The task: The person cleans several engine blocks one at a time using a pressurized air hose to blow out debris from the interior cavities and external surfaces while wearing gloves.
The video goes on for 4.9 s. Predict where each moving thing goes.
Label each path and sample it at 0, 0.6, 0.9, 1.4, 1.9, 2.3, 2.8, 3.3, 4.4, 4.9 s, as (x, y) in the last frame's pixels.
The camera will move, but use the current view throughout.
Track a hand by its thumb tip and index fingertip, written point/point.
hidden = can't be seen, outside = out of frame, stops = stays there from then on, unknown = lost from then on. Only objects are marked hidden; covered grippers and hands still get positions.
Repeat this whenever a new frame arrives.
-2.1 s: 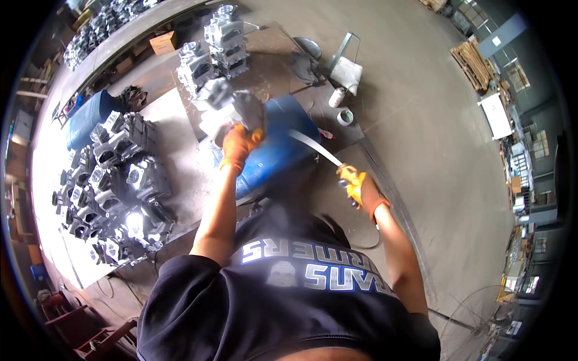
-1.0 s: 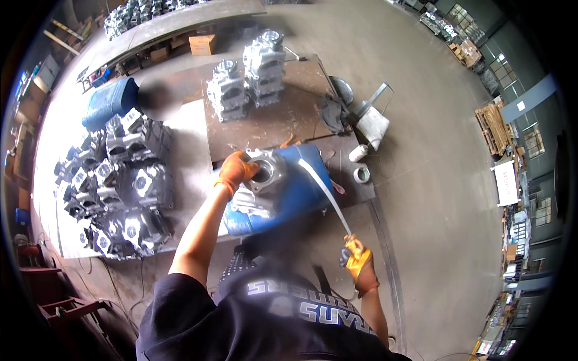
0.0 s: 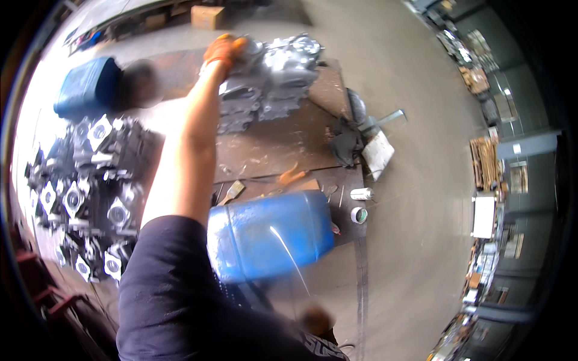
air blow gun with long curved nozzle: (312, 304) (312, 287) (310, 286) (313, 286) (354, 287) (326, 321) (345, 310) (337, 297) (312, 293) (303, 295)
silver cast engine block: (126, 209) (126, 209) (136, 203) (160, 200) (255, 236) (279, 256) (284, 258) (293, 251) (278, 292) (261, 215)
left hand: (243, 44)/(234, 41) (131, 173)/(124, 167) (125, 208)/(115, 199) (155, 202)/(152, 194) (258, 244)/(257, 241) (269, 272)/(274, 267) (267, 262)/(273, 253) (289, 236)/(279, 223) (271, 277)/(264, 250) (230, 211)/(226, 198)
right hand: (304, 317)/(305, 316) (304, 301)/(303, 290) (312, 299)/(306, 289) (316, 303)/(313, 288) (350, 299)/(347, 292) (328, 328)/(328, 320) (343, 317)/(337, 310) (333, 301)/(328, 299) (303, 304)/(302, 296) (297, 304)/(298, 294)

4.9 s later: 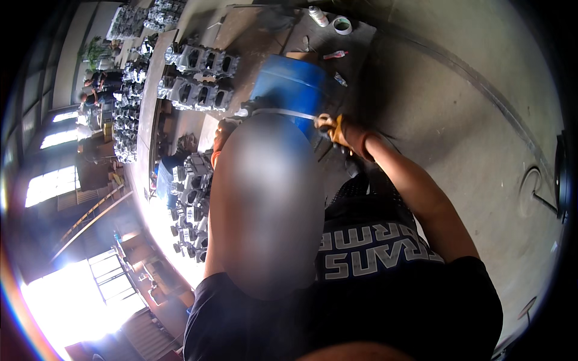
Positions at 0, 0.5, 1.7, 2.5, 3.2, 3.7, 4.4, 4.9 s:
air blow gun with long curved nozzle: (322, 121) (315, 127) (340, 117) (339, 134) (326, 108) (346, 151) (327, 114) (320, 117)
silver cast engine block: (246, 113) (256, 136) stops
right hand: (324, 133)/(318, 125) (343, 148)/(321, 132) (343, 134)/(337, 129) (345, 147)/(334, 139) (323, 124)/(325, 120) (349, 159)/(339, 150) (331, 130)/(327, 127) (324, 139)/(321, 136)

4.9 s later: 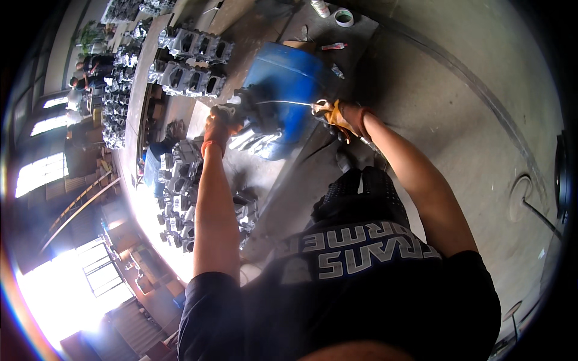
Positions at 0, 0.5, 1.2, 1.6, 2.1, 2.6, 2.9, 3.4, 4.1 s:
air blow gun with long curved nozzle: (319, 107) (326, 124) (342, 130) (327, 131) (352, 109) (335, 104) (334, 108) (322, 119) (346, 138)
left hand: (240, 125)/(220, 112) (234, 126)/(220, 114) (239, 126)/(218, 111) (224, 116)/(216, 111) (223, 116)/(213, 120) (235, 124)/(219, 111) (233, 128)/(218, 112) (228, 128)/(214, 115) (233, 124)/(215, 111)
right hand: (321, 131)/(318, 127) (333, 139)/(330, 137) (343, 129)/(335, 135) (339, 136)/(336, 129) (353, 118)/(352, 122) (335, 118)/(337, 123) (332, 123)/(326, 115) (330, 135)/(323, 125) (347, 145)/(343, 146)

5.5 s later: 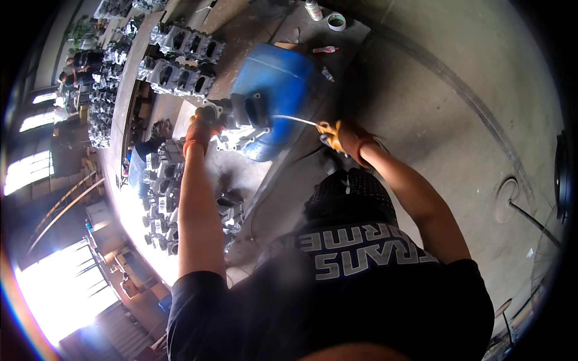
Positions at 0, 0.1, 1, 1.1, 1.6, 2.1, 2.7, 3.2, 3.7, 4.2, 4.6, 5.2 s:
air blow gun with long curved nozzle: (322, 127) (334, 147) (332, 135) (330, 136) (323, 115) (327, 112) (313, 79) (303, 92) (311, 101) (309, 101) (310, 86) (300, 98)
left hand: (221, 122)/(205, 111) (221, 123)/(205, 111) (223, 120)/(207, 110) (223, 121)/(207, 112) (225, 117)/(208, 111) (227, 128)/(208, 98) (231, 115)/(208, 105) (228, 114)/(205, 107) stops
right hand: (325, 140)/(325, 132) (335, 148)/(329, 150) (332, 141)/(331, 142) (331, 144)/(326, 139) (326, 127)/(320, 118) (326, 122)/(325, 125) (307, 88)/(310, 98) (305, 108)/(299, 104) (308, 109)/(309, 112) (312, 134)/(307, 113) (308, 113)/(301, 99) (300, 106)/(292, 104)

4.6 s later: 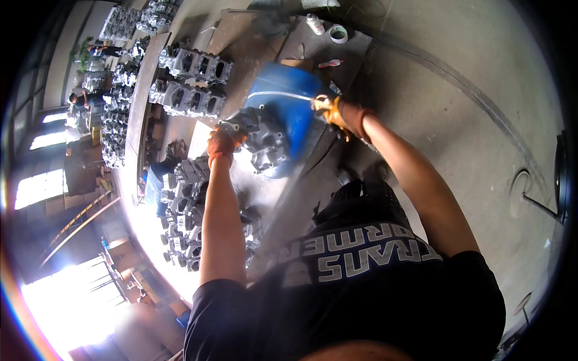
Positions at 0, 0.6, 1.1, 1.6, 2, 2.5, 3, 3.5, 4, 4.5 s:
air blow gun with long curved nozzle: (319, 103) (309, 115) (318, 123) (326, 120) (321, 124) (320, 115) (337, 130) (338, 142) (324, 120) (338, 125)
left hand: (246, 137)/(220, 129) (244, 135)/(217, 127) (242, 133)/(220, 130) (236, 133)/(225, 130) (242, 138)/(224, 132) (247, 139)/(226, 132) (242, 138)/(226, 129) (244, 135)/(228, 130) (231, 143)/(226, 113) (238, 142)/(219, 127)
right hand: (319, 129)/(311, 116) (310, 123)/(302, 121) (318, 136)/(314, 124) (327, 124)/(322, 128) (327, 129)/(321, 131) (323, 128)/(317, 126) (338, 135)/(335, 137) (346, 157)/(346, 142) (328, 137)/(320, 126) (348, 137)/(348, 126)

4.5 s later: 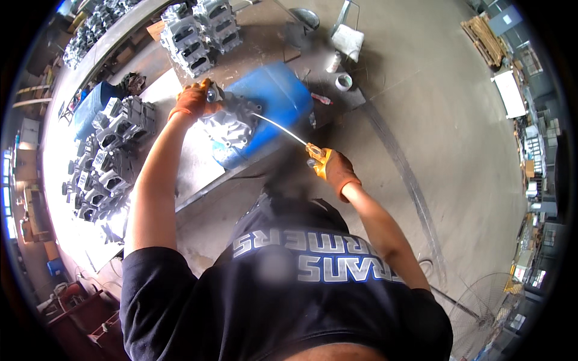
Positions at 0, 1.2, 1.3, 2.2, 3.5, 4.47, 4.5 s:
air blow gun with long curved nozzle: (312, 150) (296, 157) (321, 153) (347, 140) (351, 143) (344, 143) (342, 143)
silver cast engine block: (229, 118) (232, 109) (233, 108) (243, 83) stops
left hand: (219, 108)/(210, 83) (202, 113)/(213, 112) (213, 108)/(218, 103) (267, 68)/(249, 70) (249, 66)/(228, 66) (248, 65)/(231, 67) (249, 65)/(234, 68)
right hand: (316, 164)/(319, 156) (309, 167)/(313, 156) (330, 167)/(336, 155) (338, 150)/(334, 145) (347, 145)/(339, 149) (338, 144)/(334, 155) (336, 144)/(333, 155)

